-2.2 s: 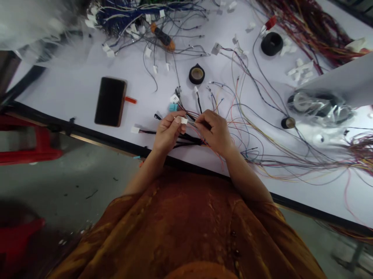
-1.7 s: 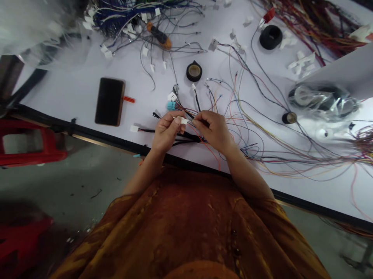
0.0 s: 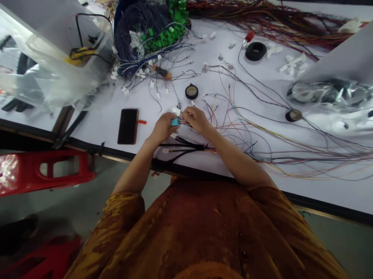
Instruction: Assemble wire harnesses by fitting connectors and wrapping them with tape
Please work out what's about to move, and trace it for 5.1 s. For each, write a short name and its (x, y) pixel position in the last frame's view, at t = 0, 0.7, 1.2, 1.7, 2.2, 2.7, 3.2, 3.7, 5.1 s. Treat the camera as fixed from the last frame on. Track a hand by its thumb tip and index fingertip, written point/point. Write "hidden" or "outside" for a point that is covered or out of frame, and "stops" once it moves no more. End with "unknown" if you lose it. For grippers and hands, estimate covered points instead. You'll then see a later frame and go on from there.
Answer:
multicolored wire harness with blue and white connectors: (192, 130) (193, 130) (194, 132) (196, 131) (203, 131) (205, 129) (203, 124) (203, 123) (201, 131)
left hand: (177, 127)/(176, 122) (190, 108)/(182, 118) (183, 109)/(177, 113) (190, 112)/(188, 112) (205, 121)/(202, 126) (213, 119)/(208, 124) (207, 111)/(205, 120) (205, 113)/(206, 119) (202, 119)/(201, 125)
right hand: (183, 114)/(184, 119) (184, 119)/(185, 120) (198, 135)/(198, 137) (192, 126)/(188, 120) (200, 127)/(200, 132) (197, 105)/(198, 95) (194, 92)/(198, 95) (197, 88)/(201, 93) (197, 126)/(199, 134)

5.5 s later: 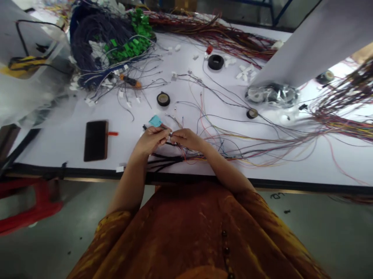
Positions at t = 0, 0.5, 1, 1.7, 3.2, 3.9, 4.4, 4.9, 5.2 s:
multicolored wire harness with blue and white connectors: (174, 143) (172, 139) (171, 136) (171, 135) (172, 137) stops
left hand: (172, 131)/(169, 134) (168, 128)/(166, 132) (169, 128)/(168, 131) (169, 124)/(169, 130) (171, 132)/(168, 137) (169, 130)/(169, 135) stops
right hand: (170, 137)/(174, 144) (201, 101)/(196, 101) (194, 76)/(192, 78) (174, 126)/(175, 128) (158, 123)/(163, 126) (146, 113)/(148, 115) (144, 115)/(149, 116) (143, 114)/(149, 115) (166, 128)/(167, 131)

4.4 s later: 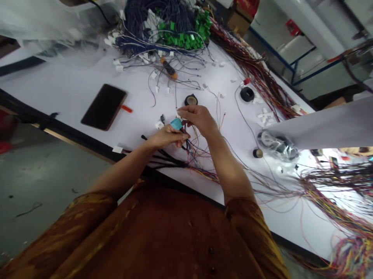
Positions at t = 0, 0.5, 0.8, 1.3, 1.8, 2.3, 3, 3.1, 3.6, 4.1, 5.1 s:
multicolored wire harness with blue and white connectors: (186, 143) (186, 143) (185, 143) (183, 145) (183, 145) (182, 142) (187, 149) (189, 152) (184, 146) (183, 145) (189, 157)
black tape roll with tan core: (191, 101) (191, 101) (191, 101) (191, 101) (192, 101) (195, 132) (181, 145) (184, 137) (184, 147) (199, 142) (194, 138)
left hand: (190, 137)/(183, 141) (189, 137)/(184, 140) (188, 135)/(183, 138) (187, 137)/(182, 136) (182, 135)/(178, 135) (181, 134)/(179, 131) (187, 141)/(184, 142) (183, 151)/(186, 151) (189, 132)/(184, 136) (186, 136)/(182, 136) unknown
right hand: (175, 111)/(177, 113) (174, 109)/(177, 112) (187, 133)/(185, 134) (187, 144)/(184, 146) (196, 102)/(198, 106) (197, 123)/(198, 127) (186, 148)/(182, 144) (188, 135)/(188, 135) (181, 160)/(182, 145) (199, 136)/(198, 134) (196, 142)/(194, 140)

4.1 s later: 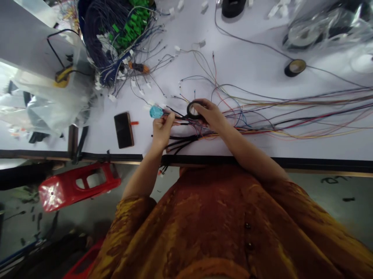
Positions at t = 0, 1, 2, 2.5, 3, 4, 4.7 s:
multicolored wire harness with blue and white connectors: (182, 122) (195, 130) (184, 119) (193, 124) (183, 118) (184, 119) (186, 120)
black tape roll with tan core: (196, 110) (183, 109) (187, 129) (192, 120) (197, 112) hidden (275, 61)
right hand: (193, 104)/(192, 103) (190, 111)/(191, 111) (185, 130)/(187, 121) (193, 116)/(192, 114) (192, 109)/(192, 105) (191, 100)/(202, 113) (190, 121)/(189, 121)

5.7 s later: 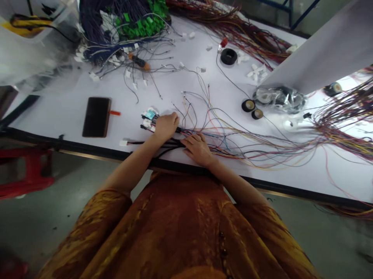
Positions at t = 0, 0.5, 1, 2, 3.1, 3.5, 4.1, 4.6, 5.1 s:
multicolored wire harness with blue and white connectors: (178, 131) (179, 132) (177, 132) (176, 127) (175, 131) (178, 132) (181, 132) (187, 134) (186, 136)
red plastic connector: (224, 42) (224, 42) (224, 42) (224, 42) (163, 110) (166, 114) (166, 116) (178, 128) (182, 128)
left hand: (179, 118)/(178, 121) (172, 129)/(177, 131) (170, 119)/(171, 119) (175, 104)/(176, 111) (164, 97)/(169, 106) (160, 96)/(168, 107) (159, 96)/(168, 111) (188, 127)/(189, 123) (188, 132)/(189, 131)
right hand: (182, 149)/(178, 142) (184, 147)/(181, 144) (183, 148)/(179, 145) (225, 63)/(222, 64) (201, 129)/(198, 132) (176, 111)/(176, 114) (193, 128)/(192, 129) (197, 129)/(195, 130) (196, 137)/(191, 134)

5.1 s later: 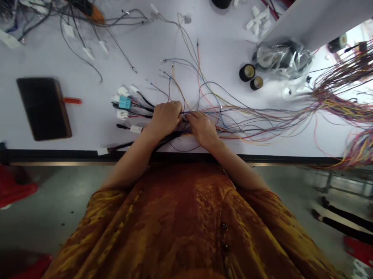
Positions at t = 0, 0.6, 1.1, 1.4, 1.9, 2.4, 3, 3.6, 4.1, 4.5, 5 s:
multicolored wire harness with blue and white connectors: (178, 121) (175, 120) (173, 120) (168, 117) (165, 114) (164, 112) (163, 111) (167, 115) (161, 114) (161, 112) (166, 114)
red plastic connector: (170, 109) (174, 109) (178, 108) (169, 99) (164, 94) (163, 94) (160, 96) (154, 93) (159, 94) (159, 97) (166, 101)
left hand: (180, 115)/(181, 114) (179, 113)/(178, 110) (177, 112)/(179, 108) (166, 94)/(169, 90) (150, 77)/(159, 75) (150, 81)/(155, 70) (146, 75)/(153, 81) (129, 65)/(153, 82) (135, 66)/(155, 85) (140, 68)/(155, 81) (154, 79)/(167, 91)
right hand: (190, 120)/(183, 118) (184, 122)/(182, 124) (205, 110)/(203, 116) (229, 77)/(224, 86) (172, 93)/(177, 100) (173, 95)/(178, 101) (178, 77)/(185, 84) (185, 63)/(190, 80) (161, 90)/(169, 95) (158, 90)/(169, 98) (168, 98)/(168, 102)

